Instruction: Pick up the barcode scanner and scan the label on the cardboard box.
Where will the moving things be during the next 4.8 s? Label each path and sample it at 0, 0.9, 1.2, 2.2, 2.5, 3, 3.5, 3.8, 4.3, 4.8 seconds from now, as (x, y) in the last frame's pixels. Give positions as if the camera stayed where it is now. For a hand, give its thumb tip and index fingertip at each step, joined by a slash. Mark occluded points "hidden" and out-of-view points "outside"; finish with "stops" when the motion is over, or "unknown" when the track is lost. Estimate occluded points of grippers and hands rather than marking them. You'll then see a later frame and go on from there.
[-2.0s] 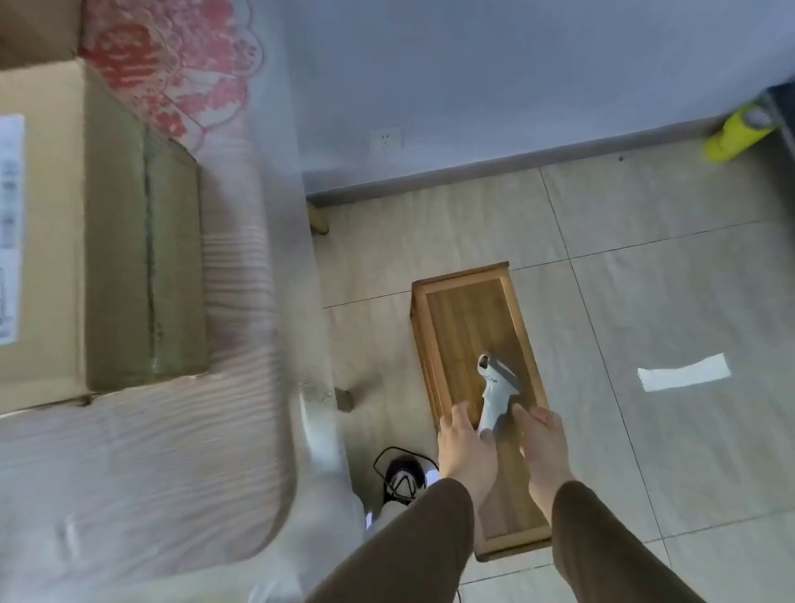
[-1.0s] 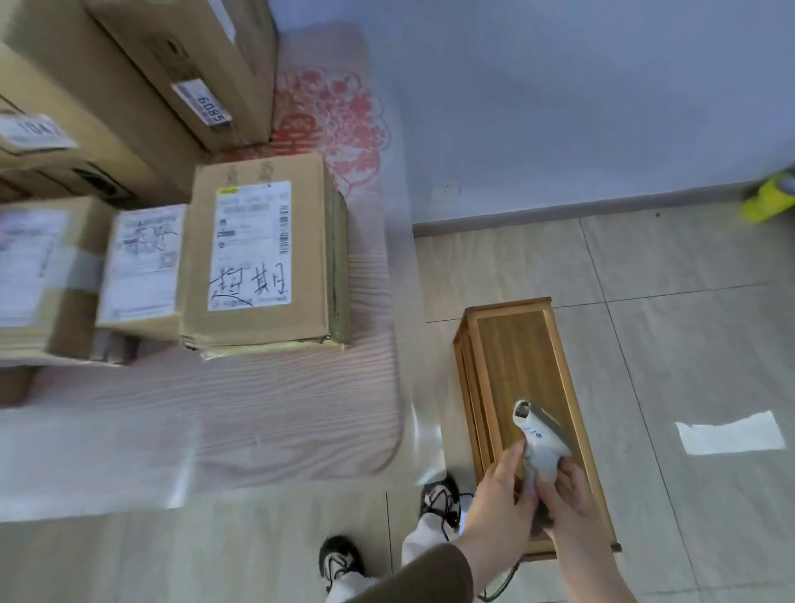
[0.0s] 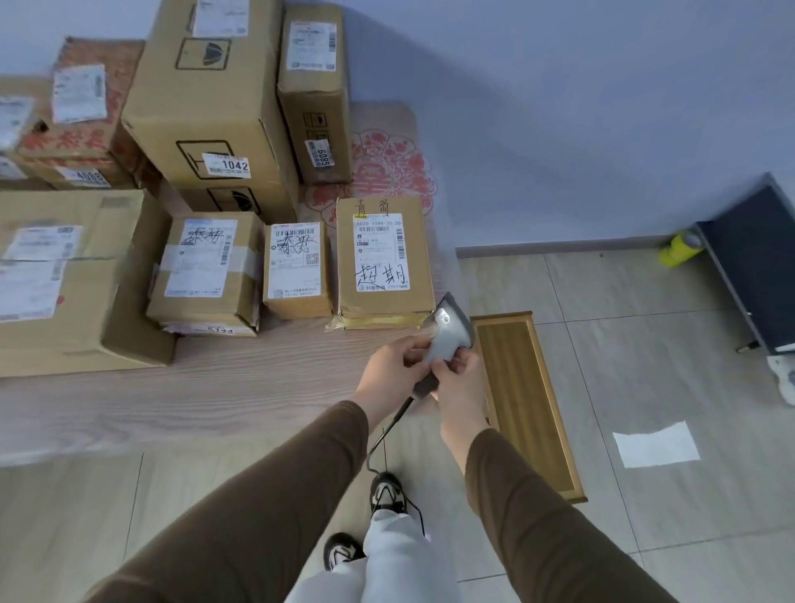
gray and white barcode scanner: (445, 339) (413, 352) (413, 352) (413, 352) (413, 352) (432, 341) (398, 319) (331, 336) (331, 334) (416, 309)
cardboard box with yellow-marked label: (384, 261) (384, 260) (384, 259) (317, 362) (321, 335) (321, 330) (322, 330) (312, 332) (312, 333) (321, 330)
left hand: (429, 362)/(431, 344) (340, 305)/(333, 285) (346, 293)/(329, 268) (262, 433)/(254, 404) (279, 404)/(275, 374) (291, 382)/(274, 360) stops
right hand: (433, 364)/(440, 350) (421, 286)/(430, 274) (422, 288)/(423, 269) (361, 393)/(367, 374) (365, 366)/(370, 342) (411, 347)/(426, 349) (394, 323)/(401, 320) (331, 353)/(350, 337) (329, 352)/(349, 333) (406, 317)/(411, 312)

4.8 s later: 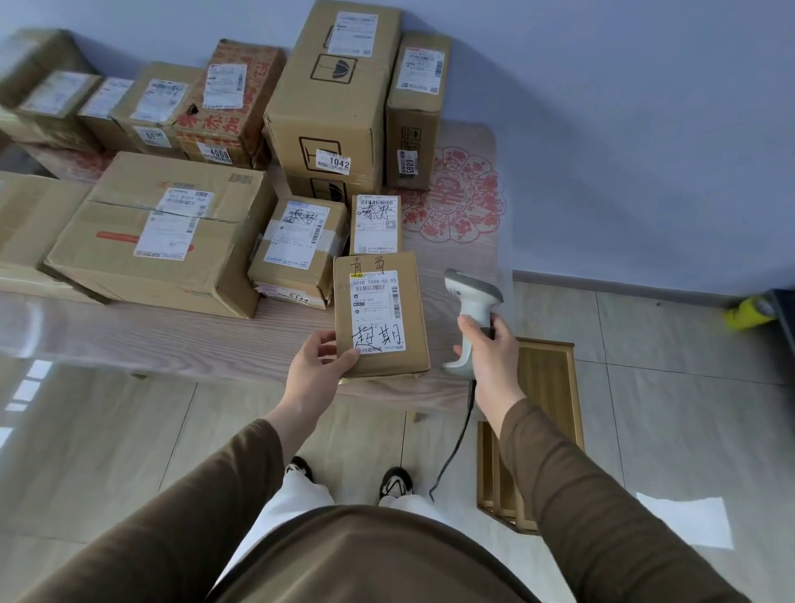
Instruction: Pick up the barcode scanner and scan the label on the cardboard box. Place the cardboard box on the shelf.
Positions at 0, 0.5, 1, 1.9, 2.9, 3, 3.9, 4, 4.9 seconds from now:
cardboard box with yellow-marked label: (380, 316) (380, 316) (378, 313) outside hidden hidden hidden hidden hidden
left hand: (355, 348)/(343, 334) (356, 349)/(344, 335) (359, 342)/(343, 308) outside unknown
right hand: (462, 317)/(467, 313) (458, 316)/(469, 318) (419, 321)/(407, 318) outside unknown

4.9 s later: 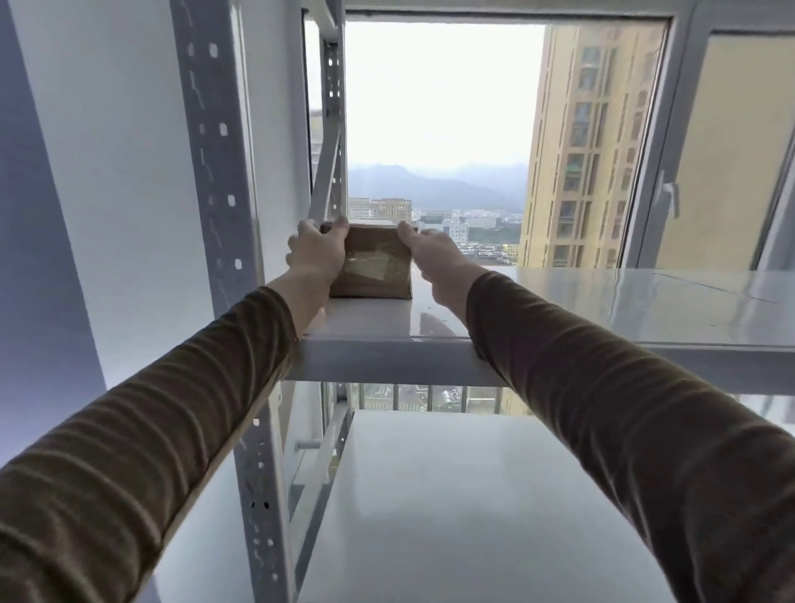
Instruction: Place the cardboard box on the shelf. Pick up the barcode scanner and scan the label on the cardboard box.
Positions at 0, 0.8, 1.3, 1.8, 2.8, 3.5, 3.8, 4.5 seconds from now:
left hand: (342, 212)/(317, 224) outside unknown
right hand: (399, 220)/(410, 242) outside unknown

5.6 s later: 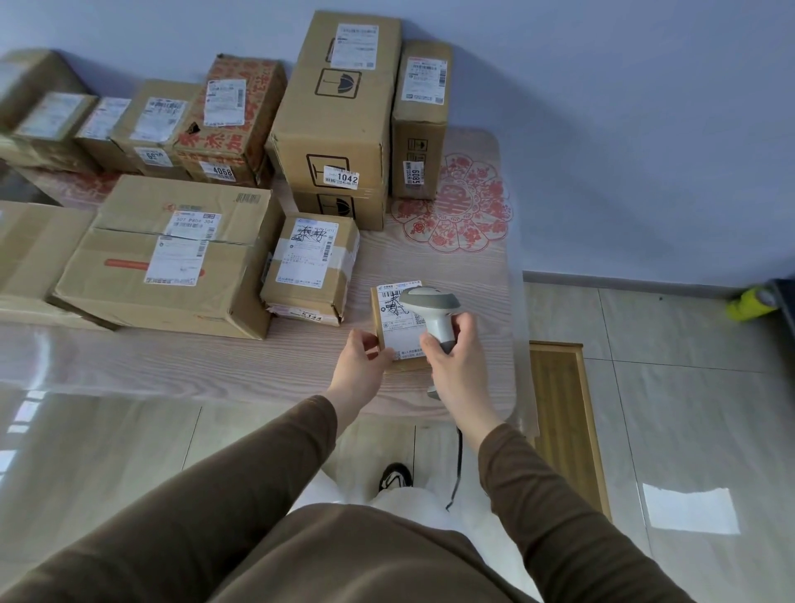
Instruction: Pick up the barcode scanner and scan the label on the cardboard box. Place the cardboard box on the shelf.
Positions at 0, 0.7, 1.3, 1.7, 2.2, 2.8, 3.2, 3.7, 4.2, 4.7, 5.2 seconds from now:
gray and white barcode scanner: (436, 321) (447, 320) (477, 331) stops
small narrow cardboard box: (399, 323) (403, 324) (404, 324) (404, 325) (376, 266) outside hidden hidden hidden hidden hidden
left hand: (391, 348)/(377, 341) (389, 348)/(377, 341) (388, 349)/(377, 341) (392, 349)/(381, 323) (365, 298)/(355, 263) outside unknown
right hand: (425, 333)/(442, 324) (437, 333)/(449, 323) (477, 330)/(482, 338) (434, 326)/(435, 317) (404, 274)/(404, 255) outside unknown

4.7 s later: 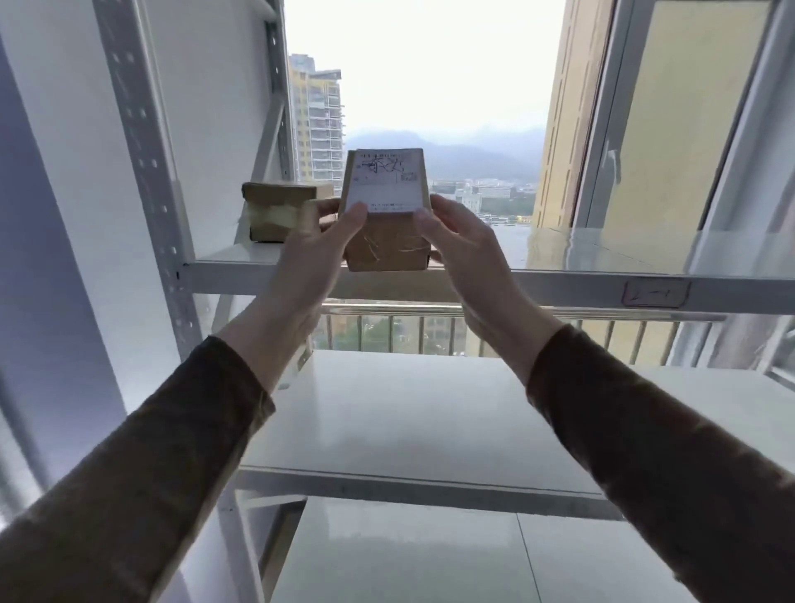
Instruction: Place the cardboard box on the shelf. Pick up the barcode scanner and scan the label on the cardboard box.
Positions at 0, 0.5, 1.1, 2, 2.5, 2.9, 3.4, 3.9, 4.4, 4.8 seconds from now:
small narrow cardboard box: (386, 209) (366, 210) (365, 219) hidden hidden hidden hidden hidden hidden hidden
left hand: (365, 200)/(355, 201) (347, 189)/(355, 196) (350, 194)/(349, 206) (583, 389)/(590, 357) unknown
right hand: (421, 212)/(418, 201) (381, 185)/(382, 197) (376, 196)/(381, 212) (625, 399)/(647, 395) unknown

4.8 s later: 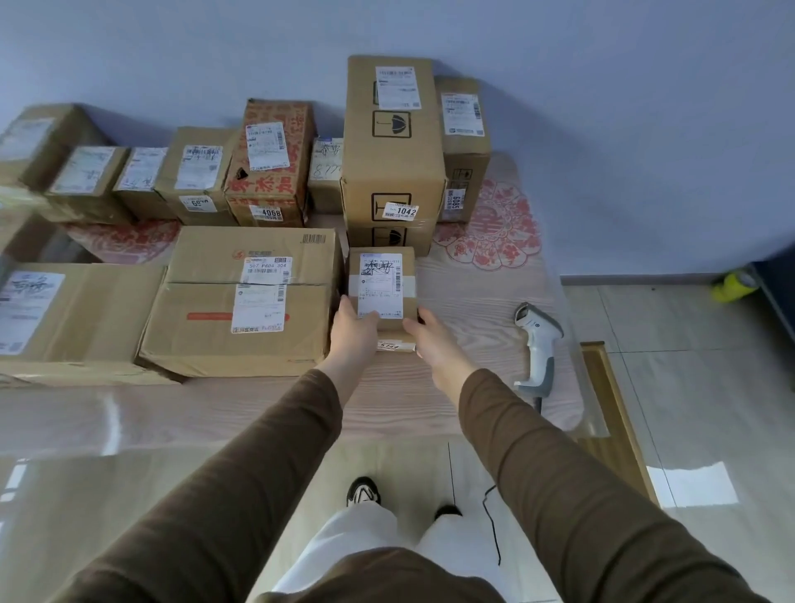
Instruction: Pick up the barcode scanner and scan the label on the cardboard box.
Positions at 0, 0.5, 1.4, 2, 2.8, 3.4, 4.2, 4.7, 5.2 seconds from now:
gray and white barcode scanner: (539, 347) (539, 347) (535, 341) (516, 356) (509, 359) (535, 348) (545, 341) (547, 350) (547, 350)
small cardboard box with white tape band: (381, 296) (431, 336) (443, 356) (442, 357) (441, 357) (443, 355) (442, 357) (438, 331) (240, 370)
left hand: (372, 311)/(343, 294) (419, 369)/(410, 350) (442, 392)/(411, 370) (443, 393)/(411, 371) (443, 392)/(410, 370) (443, 392)/(409, 371) (444, 392)/(411, 370) (450, 376)/(435, 351) (255, 457)/(211, 434)
right hand: (406, 322)/(404, 308) (477, 363)/(470, 336) (526, 366)/(533, 354) (510, 371)/(520, 360) (500, 371)/(517, 360) (530, 356)/(540, 350) (533, 349)/(535, 341) (489, 350)/(478, 333) (309, 411)/(307, 367)

